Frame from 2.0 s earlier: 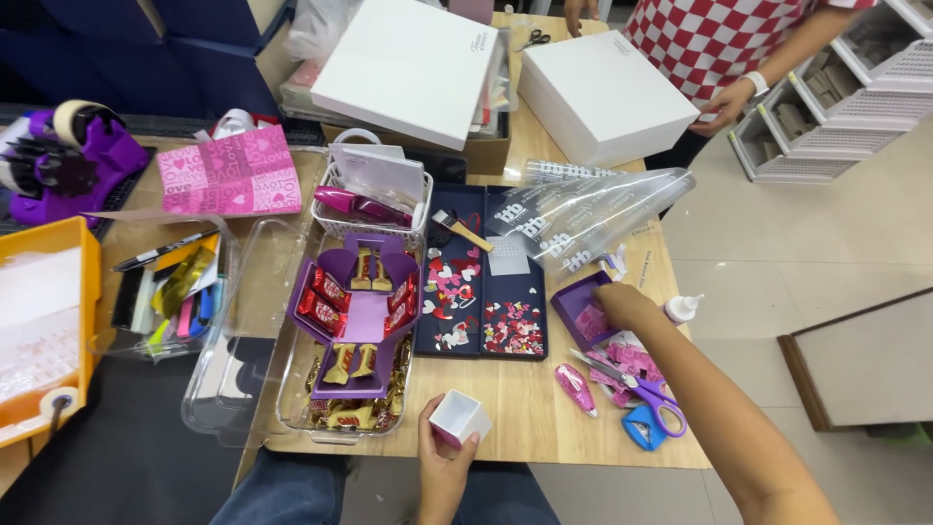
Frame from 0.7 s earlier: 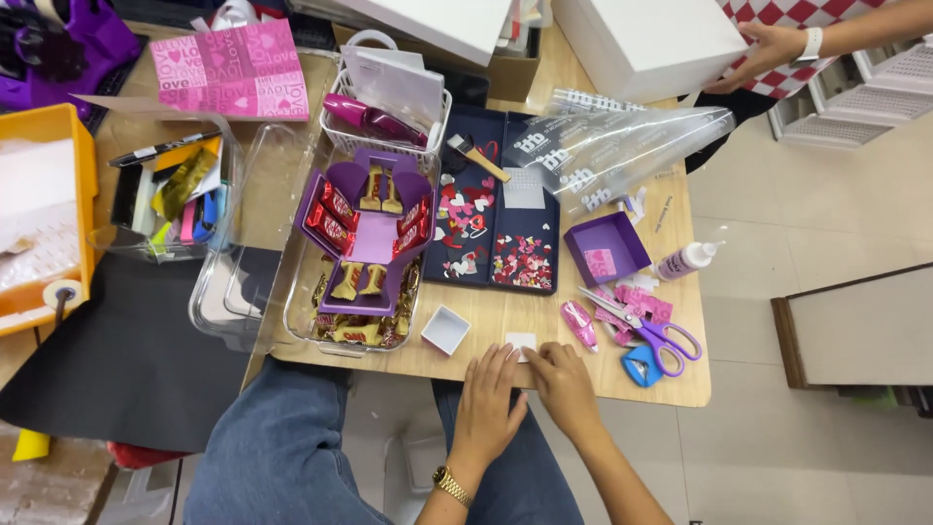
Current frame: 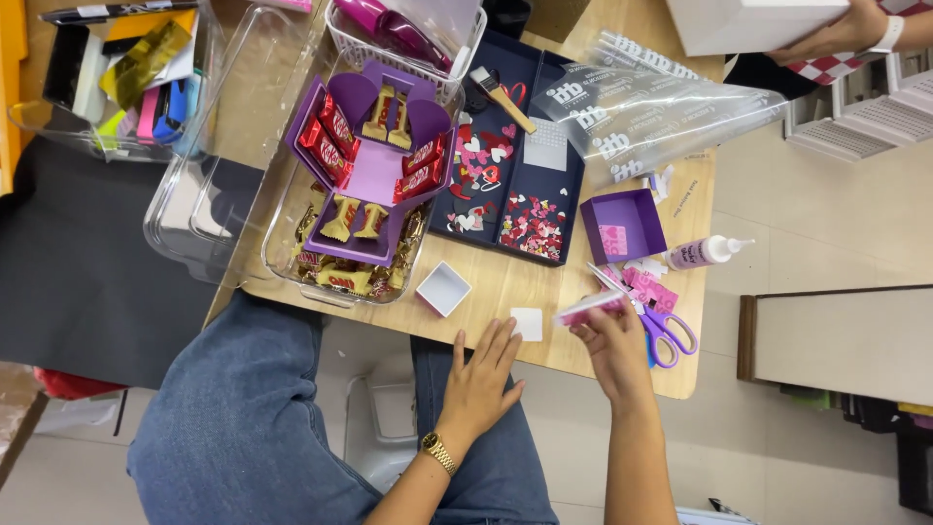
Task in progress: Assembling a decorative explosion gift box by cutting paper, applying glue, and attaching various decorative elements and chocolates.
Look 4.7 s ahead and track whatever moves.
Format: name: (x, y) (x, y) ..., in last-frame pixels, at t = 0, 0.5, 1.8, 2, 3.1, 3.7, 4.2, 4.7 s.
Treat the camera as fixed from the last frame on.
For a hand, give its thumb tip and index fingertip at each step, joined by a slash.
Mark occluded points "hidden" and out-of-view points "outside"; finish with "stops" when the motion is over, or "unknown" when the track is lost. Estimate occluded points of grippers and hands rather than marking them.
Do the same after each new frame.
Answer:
pink glue tape runner: (589, 308) (611, 333) (537, 314) (543, 313) (558, 315) (547, 317) (571, 306) (594, 305)
right hand: (586, 311)/(594, 302) (624, 329)/(620, 306) (520, 313)/(545, 301) (527, 311)/(551, 299) (544, 313)/(568, 304) (532, 319)/(555, 305) (553, 309)/(575, 295) (583, 302)/(606, 294)

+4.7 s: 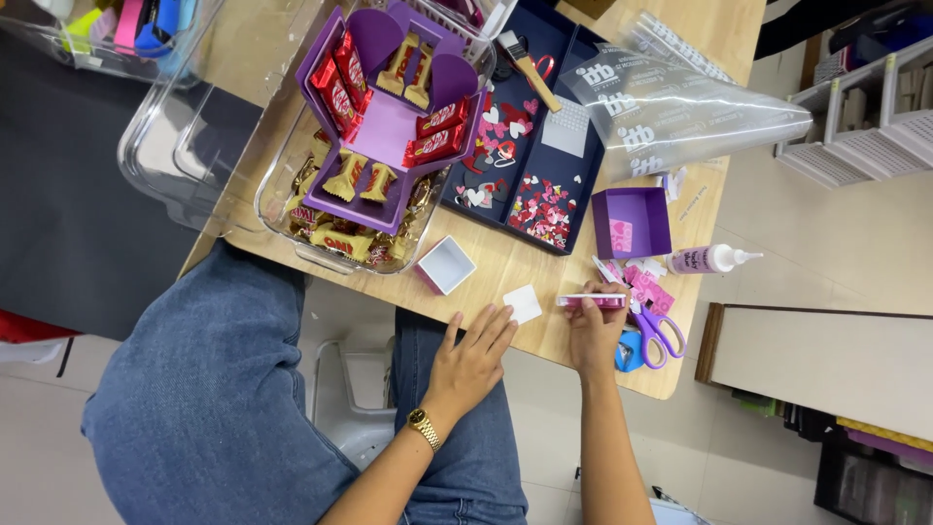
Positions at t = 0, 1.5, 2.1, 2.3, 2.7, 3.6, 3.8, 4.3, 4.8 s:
pink love-print paper square with white back: (522, 305) (522, 305) (522, 305) (522, 305) (522, 305) (522, 305) (522, 305) (507, 328) (529, 328)
pink glue tape runner: (592, 302) (550, 314) (570, 306) (595, 295) (545, 300) (555, 292) (573, 284) (567, 295) (565, 302)
left hand: (493, 357)/(515, 322) (491, 356)/(511, 326) (490, 355)/(512, 327) (491, 354)/(514, 326) (495, 358)/(513, 325) (495, 360)/(512, 326) (494, 358)/(513, 325) (498, 342)/(501, 346) (508, 343)/(501, 341)
right hand: (582, 297)/(605, 292) (525, 317)/(553, 304) (546, 306)/(575, 295) (577, 291)/(604, 286) (520, 303)/(549, 290) (530, 297)/(555, 281) (551, 286)/(576, 273) (550, 301)/(576, 273) (554, 349)/(553, 333)

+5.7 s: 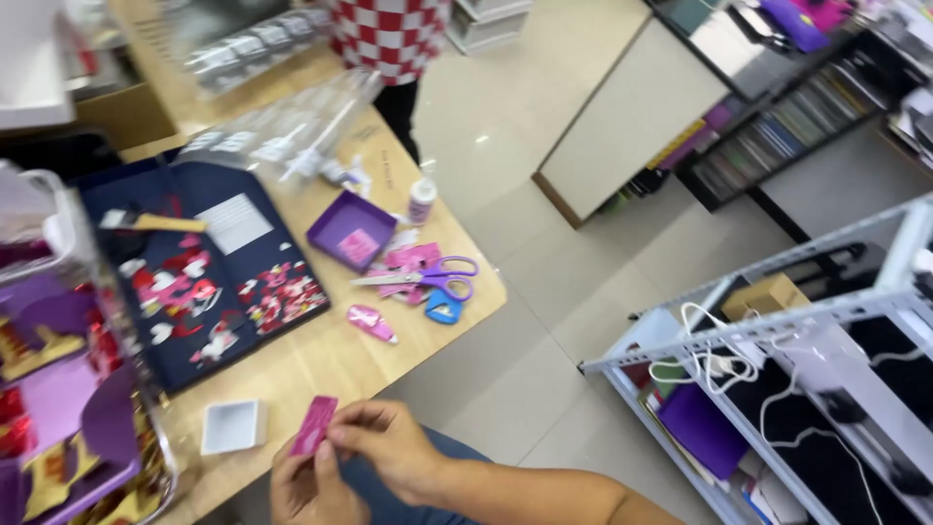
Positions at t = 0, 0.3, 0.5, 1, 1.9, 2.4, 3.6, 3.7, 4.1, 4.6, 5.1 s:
small white box with pink patterned sides: (233, 427) (233, 427) (233, 427) (237, 423) (319, 439) (307, 460) (318, 473) (328, 478) (344, 473) stops
pink love-print paper square with white back: (315, 426) (317, 425) (329, 422) (364, 382) (361, 420) (351, 432) (353, 438) (355, 473) (335, 497) (334, 489) (330, 490)
left hand: (325, 442)/(315, 447) (331, 437)/(320, 437) (349, 433)/(334, 427) (281, 422)/(209, 410) (328, 479)/(267, 424) (296, 524)/(258, 448) (262, 511)/(284, 464) (268, 511)/(300, 464) (302, 502)/(322, 468) (314, 496)/(319, 471) (315, 498)/(315, 473)
right hand: (331, 433)/(331, 424) (338, 424)/(336, 423) (350, 422)/(352, 418) (383, 383)/(383, 381) (373, 413)/(370, 418) (367, 424)/(372, 429) (372, 427)/(372, 427) (371, 450)/(370, 456) (342, 464)/(338, 467) (337, 459)/(328, 464) (336, 457)/(329, 463)

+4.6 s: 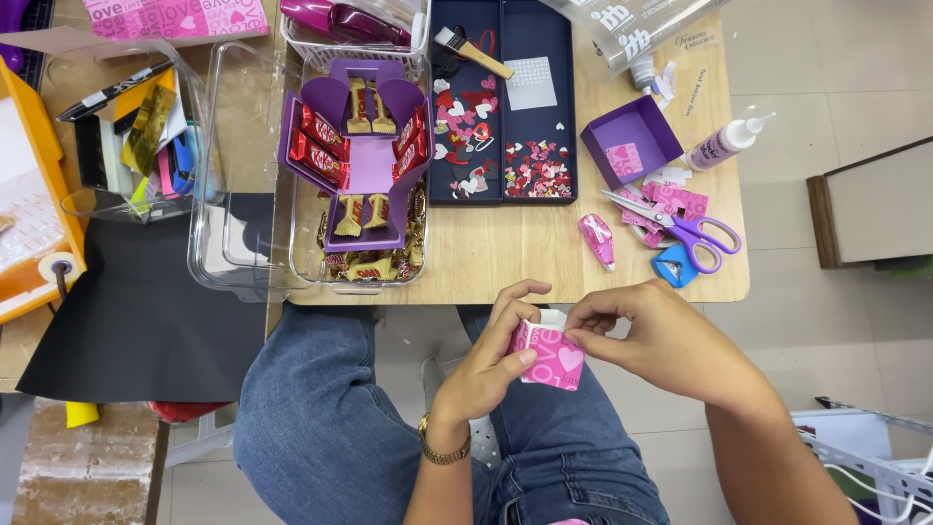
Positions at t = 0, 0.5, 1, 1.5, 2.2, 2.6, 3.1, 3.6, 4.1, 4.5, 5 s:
small white box with pink patterned sides: (545, 347) (544, 346) (543, 346) (535, 329) (526, 322) stops
pink love-print paper square with white back: (554, 359) (553, 358) (552, 357) (541, 341) (532, 333) stops
left hand: (537, 353)/(540, 336) (542, 356)/(539, 335) (541, 356)/(537, 337) (525, 342)/(517, 329) (518, 340)/(507, 327) (519, 341)/(507, 326) (523, 343)/(508, 329) (514, 340)/(502, 326) (512, 339)/(500, 327) (513, 337)/(508, 322) (508, 340)/(508, 324)
right hand: (578, 339)/(565, 337) (578, 337)/(567, 337) (579, 336)/(566, 337) (572, 334)/(554, 296) (558, 333)/(559, 331) (558, 334)/(560, 332) (555, 332)/(559, 331) (548, 331)/(557, 308) (543, 338)/(566, 301) (529, 352)/(558, 303) (557, 335)/(575, 299)

